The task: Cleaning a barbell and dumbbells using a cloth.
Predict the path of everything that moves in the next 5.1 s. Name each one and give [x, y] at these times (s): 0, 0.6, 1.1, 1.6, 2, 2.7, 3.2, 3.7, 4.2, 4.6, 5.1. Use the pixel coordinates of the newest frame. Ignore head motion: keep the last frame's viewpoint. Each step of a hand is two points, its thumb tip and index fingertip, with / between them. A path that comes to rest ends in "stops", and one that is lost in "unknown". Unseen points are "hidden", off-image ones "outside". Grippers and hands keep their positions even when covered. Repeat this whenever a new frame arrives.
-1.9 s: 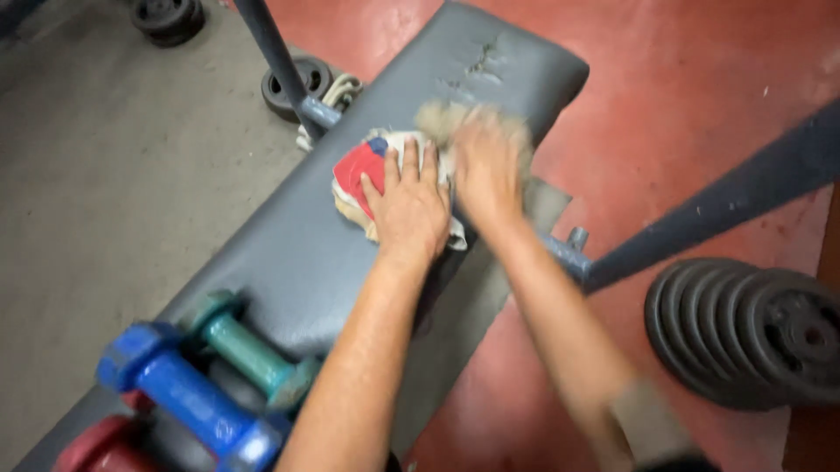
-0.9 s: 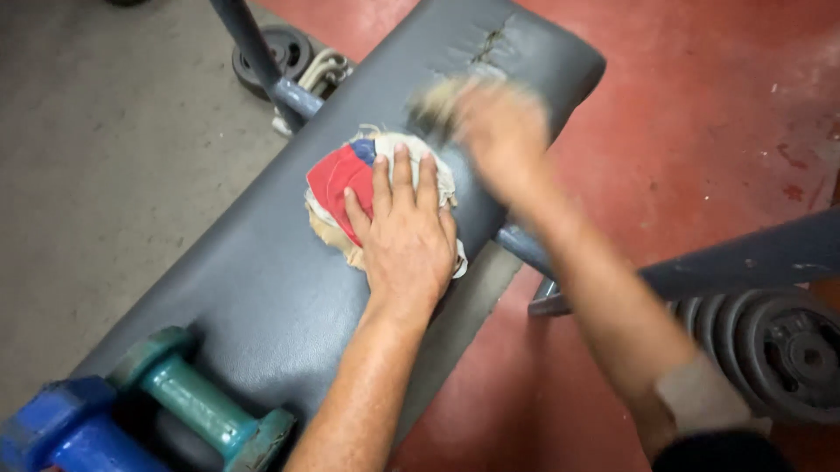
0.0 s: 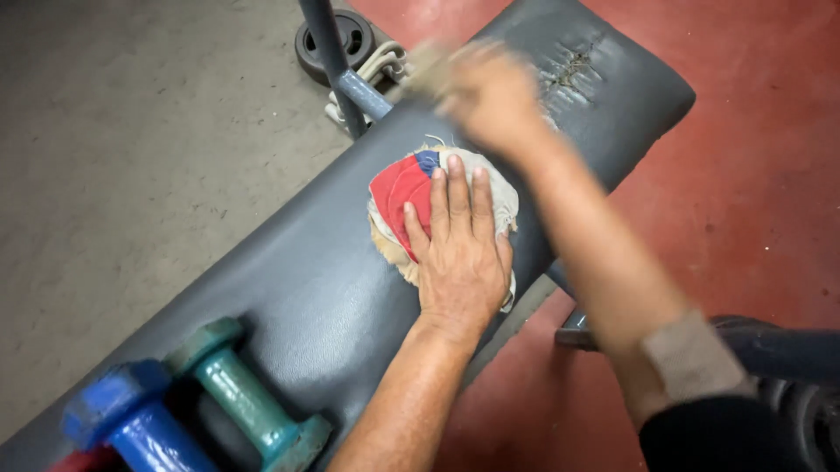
beige cloth: [440, 72] [458, 129] [523, 165] [450, 200] [425, 249] [462, 277] [549, 382] hidden hidden outside outside
red, white and blue cloth: [433, 210] [426, 217] [456, 292] [370, 401] [417, 403] [437, 384] outside hidden hidden outside outside
left hand: [500, 237]/[477, 172] [477, 224]/[447, 172] [496, 312]/[481, 263] [423, 416]/[399, 366] [467, 431]/[453, 378] [495, 410]/[489, 374] outside unknown
right hand: [442, 110]/[445, 77] [469, 160]/[462, 125] [520, 198]/[526, 157] [442, 239]/[452, 199] [447, 284]/[438, 256] [475, 318]/[459, 282] [565, 427]/[557, 386] unknown

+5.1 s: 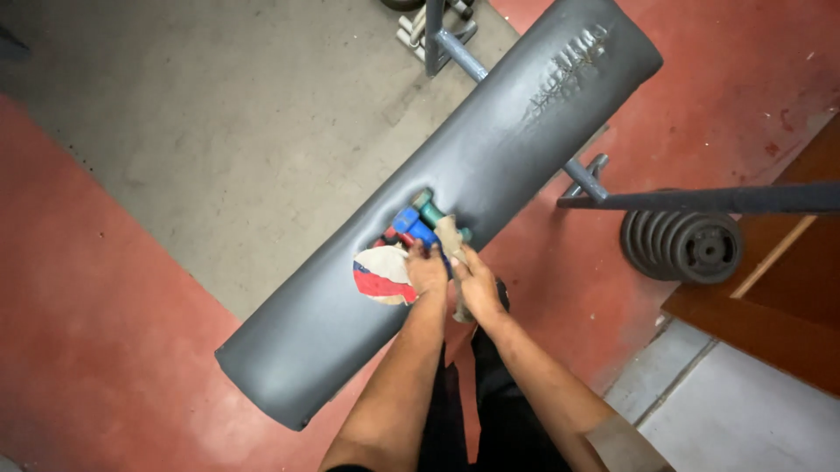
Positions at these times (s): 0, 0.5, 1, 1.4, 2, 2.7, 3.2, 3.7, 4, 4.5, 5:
beige cloth: [453, 249] [478, 247] [469, 228] [507, 209] [506, 265] [453, 352] [467, 293] [571, 347] [551, 301] outside [565, 388]
blue dumbbell: [420, 231] [420, 238] [442, 247] [474, 267] [471, 374] [447, 386] [441, 367] [480, 364] [471, 399] [481, 424] [487, 428]
left hand: [433, 244]/[416, 240] [430, 229]/[396, 240] [453, 247]/[431, 232] [482, 257]/[478, 227] [519, 401]/[483, 341] [477, 392]/[450, 343] [472, 378]/[450, 327] [494, 403]/[472, 348] [527, 428]/[485, 367] [526, 465]/[501, 409] [523, 463]/[504, 405]
right hand: [454, 259]/[460, 242] [479, 256]/[483, 239] [474, 246]/[478, 225] [500, 246]/[509, 209] [550, 260]/[504, 244] [458, 400]/[453, 358] [452, 362]/[476, 310] [507, 423]/[549, 291] [567, 327]/[566, 258] outside [603, 402]/[562, 343]

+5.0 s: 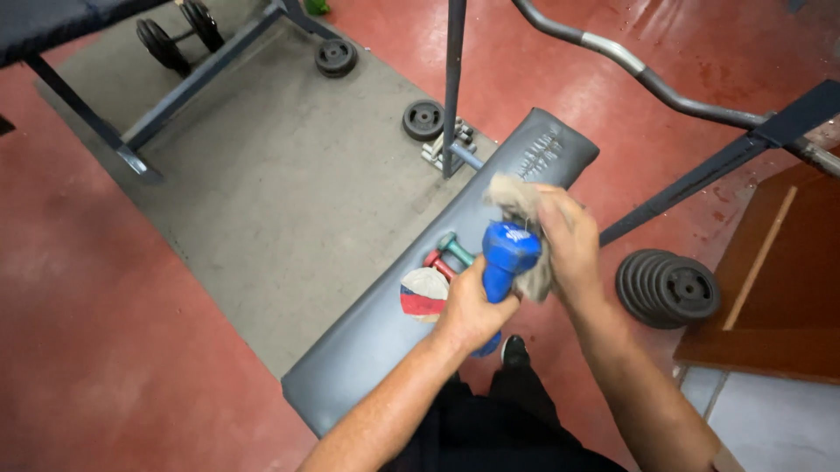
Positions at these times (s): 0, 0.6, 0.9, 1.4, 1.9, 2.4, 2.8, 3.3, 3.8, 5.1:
beige cloth: [524, 216] [519, 229] [496, 247] [523, 246] [519, 238] [494, 239] [493, 282] [504, 252] [461, 206] [510, 272]
blue dumbbell: [497, 283] [493, 278] [484, 265] [482, 266] [492, 281] [472, 253] [456, 250] [445, 258] [456, 261] [474, 252]
left hand: [517, 290]/[504, 266] [508, 275]/[509, 243] [463, 243]/[488, 227] [458, 231]/[505, 270] [489, 246]/[504, 251] [475, 227]/[468, 209] [428, 222]/[456, 220] [451, 217]/[429, 226] [453, 223]/[462, 208] [493, 229]/[484, 235]
right hand: [534, 205]/[521, 205] [519, 265]/[516, 243] [493, 286]/[482, 270] [536, 242]/[531, 228] [531, 208]/[516, 205] [498, 241]/[488, 222] [490, 259]/[468, 250] [529, 239]/[497, 230] [469, 230]/[459, 209] [512, 272]/[501, 266]

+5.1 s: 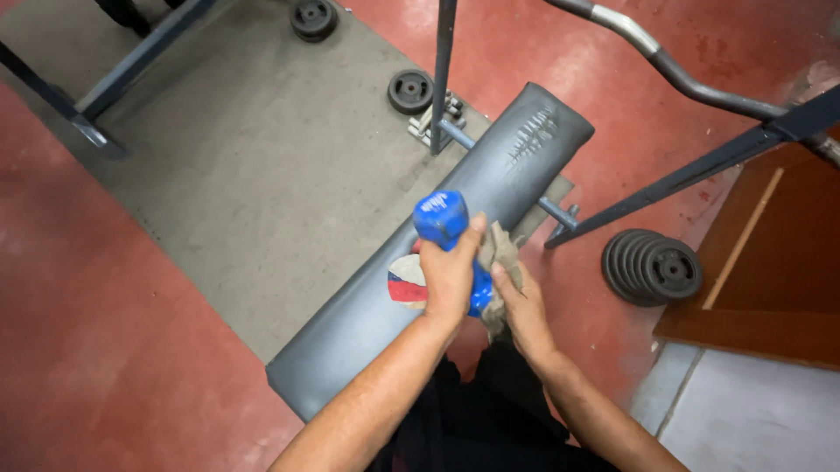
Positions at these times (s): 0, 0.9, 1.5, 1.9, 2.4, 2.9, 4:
beige cloth: [499, 265] [526, 192] [519, 163] [510, 164] [541, 158] [537, 189] [542, 249]
blue dumbbell: [457, 252] [523, 156] [508, 136] [502, 140] [497, 134] stops
green dumbbell: [445, 236] [445, 236] [447, 257] [443, 254] [442, 260] [487, 229] [572, 286]
left hand: [479, 223]/[470, 228] [515, 182]/[501, 179] [462, 258]/[433, 251] [457, 255]/[432, 262] [456, 257]/[433, 265] [497, 233]/[478, 233] [578, 281]/[537, 260]
right hand: [501, 266]/[490, 258] [510, 216]/[509, 193] [510, 180]/[524, 172] [508, 176]/[515, 162] [530, 164]/[543, 156] [527, 194]/[531, 179] [548, 254]/[535, 237]

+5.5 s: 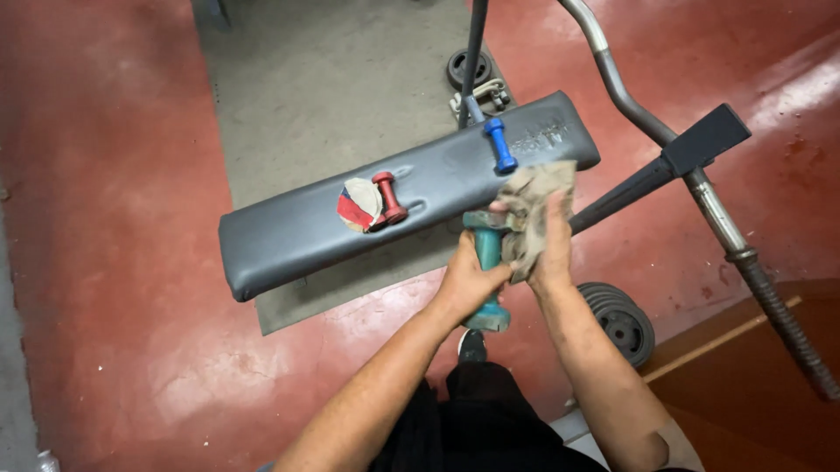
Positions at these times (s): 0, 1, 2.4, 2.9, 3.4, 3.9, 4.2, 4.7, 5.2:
beige cloth: [532, 210] [521, 242] [489, 279] [506, 260] [502, 216] [493, 232] [486, 231] [507, 191] [498, 192]
green dumbbell: [488, 269] [483, 308] [463, 269] [456, 247] [464, 237] [477, 229] [481, 227] [512, 179] [507, 178]
left hand: [515, 264]/[489, 234] [503, 285]/[515, 283] [486, 243]/[487, 234] [456, 206]/[460, 208] [449, 197]/[460, 207] [471, 205]/[474, 202] [485, 211]/[469, 210] [508, 203]/[492, 197] [519, 203]/[502, 198]
right hand: [563, 194]/[520, 189] [530, 262]/[519, 229] [480, 296]/[486, 272] [516, 250]/[492, 243] [501, 236]/[500, 226] [472, 254]/[479, 219] [475, 251]/[476, 220] [500, 205]/[516, 185] [504, 192]/[512, 181]

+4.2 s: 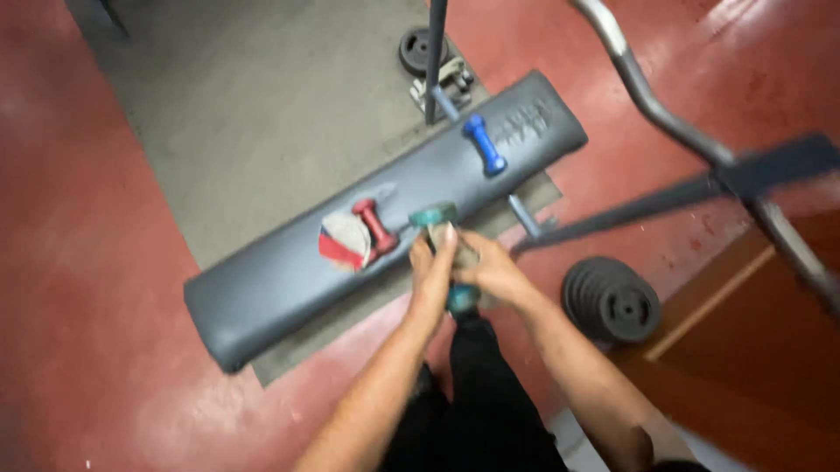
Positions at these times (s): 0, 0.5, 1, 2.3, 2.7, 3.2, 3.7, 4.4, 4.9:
beige cloth: [455, 249] [472, 185] [463, 184] [357, 233] [380, 242] [384, 296] [389, 311] [458, 307] [454, 309]
green dumbbell: [448, 258] [474, 175] [468, 171] [451, 163] stops
red dumbbell: [375, 227] [375, 227] [375, 227] [356, 251] [360, 262] [366, 312] [389, 408] [395, 419] [379, 469]
left hand: [450, 232]/[434, 227] [475, 202]/[457, 197] [487, 196]/[468, 191] [361, 257]/[354, 253] [366, 252]/[370, 248] [346, 284]/[403, 266] [446, 371]/[419, 309] [441, 368]/[415, 332] [448, 391]/[440, 358]
right hand: [447, 274]/[443, 238] [467, 202]/[480, 177] [469, 184]/[475, 170] [359, 246]/[369, 219] [378, 258]/[384, 229] [382, 317]/[382, 270] [382, 321]/[381, 296] [436, 272]/[432, 261] [470, 274]/[432, 266]

